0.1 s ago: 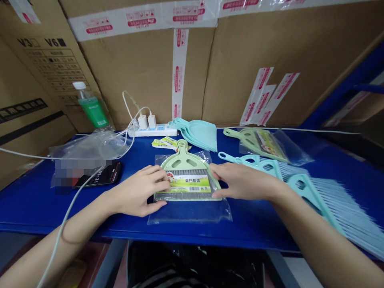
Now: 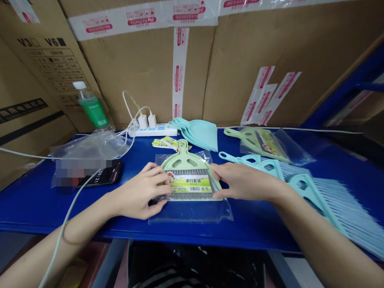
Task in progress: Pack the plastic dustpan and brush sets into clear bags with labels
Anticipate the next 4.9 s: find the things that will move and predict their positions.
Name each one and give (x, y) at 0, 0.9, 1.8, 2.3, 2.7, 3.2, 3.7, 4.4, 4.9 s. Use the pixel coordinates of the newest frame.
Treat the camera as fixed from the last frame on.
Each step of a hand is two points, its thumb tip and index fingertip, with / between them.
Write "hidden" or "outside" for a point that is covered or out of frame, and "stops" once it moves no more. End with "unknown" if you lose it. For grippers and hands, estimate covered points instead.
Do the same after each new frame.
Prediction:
left hand: (167, 198)/(167, 200) (177, 199)/(172, 200) (177, 198)/(174, 199) (176, 195)/(175, 195) (177, 195)/(176, 197) (168, 193)/(179, 194) (170, 195)/(172, 195) (164, 199)/(168, 204) (160, 199)/(164, 205)

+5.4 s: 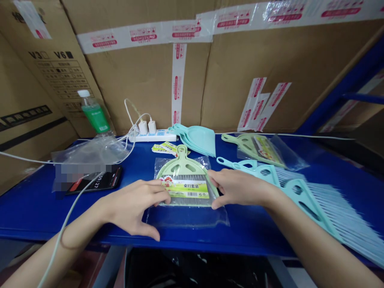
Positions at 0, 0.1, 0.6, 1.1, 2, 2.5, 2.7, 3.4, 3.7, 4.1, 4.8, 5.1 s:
left hand: (164, 241)/(166, 211) (161, 234)/(167, 211) (166, 204)/(165, 210) (167, 193)/(165, 201) (165, 186)/(163, 193) (161, 186)/(164, 191) (159, 184)/(164, 187) (157, 187)/(173, 191) (160, 188)/(183, 189) (164, 190)/(184, 189) (162, 187)/(181, 189) (160, 187)/(176, 189)
right hand: (213, 208)/(217, 190) (214, 208)/(218, 189) (213, 208)/(218, 189) (213, 198)/(213, 200) (205, 194)/(212, 194) (209, 189)/(207, 194) (211, 188)/(207, 192) (213, 190)/(205, 191) (214, 190)/(205, 191) (186, 189)/(184, 193) (190, 186)/(188, 182) (199, 188)/(198, 182)

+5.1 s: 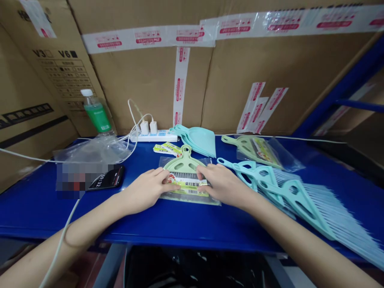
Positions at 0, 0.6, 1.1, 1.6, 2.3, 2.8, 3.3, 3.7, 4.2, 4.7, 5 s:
left hand: (162, 186)/(178, 188) (149, 177)/(159, 188) (171, 188)/(168, 190) (174, 196)/(183, 189) (170, 190)/(174, 190) (159, 182)/(161, 189) (158, 179)/(160, 188) (165, 182)/(160, 187) (174, 193)/(183, 188) stops
right hand: (200, 188)/(200, 182) (218, 189)/(216, 186) (209, 182)/(207, 185) (196, 199)/(184, 196) (205, 194)/(200, 199) (212, 193)/(216, 202) (206, 188)/(217, 196) (205, 184)/(221, 193) (192, 190)/(189, 190) (201, 187)/(185, 191) (204, 187)/(187, 190)

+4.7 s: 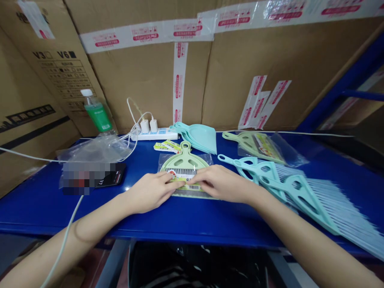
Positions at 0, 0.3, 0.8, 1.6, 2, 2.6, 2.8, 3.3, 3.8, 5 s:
left hand: (173, 190)/(184, 185) (172, 189)/(183, 185) (157, 182)/(169, 185) (162, 184)/(175, 182) (166, 187)/(184, 184) (158, 180)/(172, 186) (154, 176)/(165, 185) (169, 190)/(184, 187) (167, 187)/(180, 184) (154, 179)/(157, 187)
right hand: (202, 183)/(185, 188) (204, 183)/(187, 186) (223, 181)/(206, 189) (207, 183)/(194, 186) (201, 187)/(191, 188) (214, 188)/(209, 193) (213, 187)/(215, 194) (194, 192)/(181, 186) (193, 187)/(192, 192) (214, 183)/(221, 191)

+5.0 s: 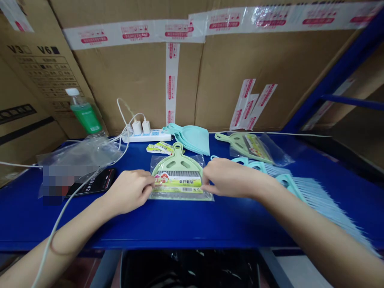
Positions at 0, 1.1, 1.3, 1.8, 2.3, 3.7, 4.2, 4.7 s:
green dustpan and brush set in clear bag: (179, 178) (181, 177) (180, 177) (178, 174) (173, 164) hidden hidden (249, 141)
left hand: (146, 184)/(149, 192) (155, 191)/(173, 188) (151, 186)/(162, 188) (152, 186)/(152, 189) (159, 190)/(160, 192) (160, 188)/(158, 194) stops
right hand: (207, 186)/(214, 193) (199, 181)/(208, 182) (208, 181)/(215, 185) (209, 172)/(211, 176) (186, 162)/(187, 157) unknown

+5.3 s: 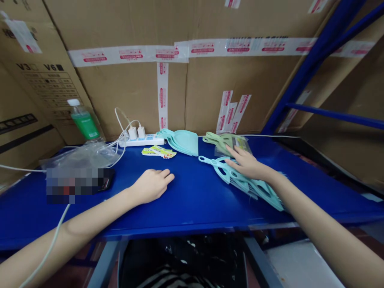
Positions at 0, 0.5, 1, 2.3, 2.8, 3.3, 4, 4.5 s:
light blue dustpan: (185, 142) (187, 141) (187, 141) (172, 182) (172, 185) (178, 186) stops
light blue hand brush: (270, 192) (270, 192) (270, 187) (198, 171) (183, 183) (179, 187) stops
left hand: (164, 181)/(167, 182) (182, 155)/(188, 151) (182, 151)/(187, 152) (176, 200)/(175, 205) (175, 198)/(173, 201) (152, 167)/(149, 175) (157, 166)/(156, 174) (157, 171)/(160, 175)
right hand: (221, 158)/(221, 146) (240, 181)/(232, 170) (247, 177)/(242, 179) (175, 170)/(171, 166) (159, 178)/(153, 175) (164, 194)/(162, 166) (170, 205)/(159, 174) (169, 205)/(158, 175)

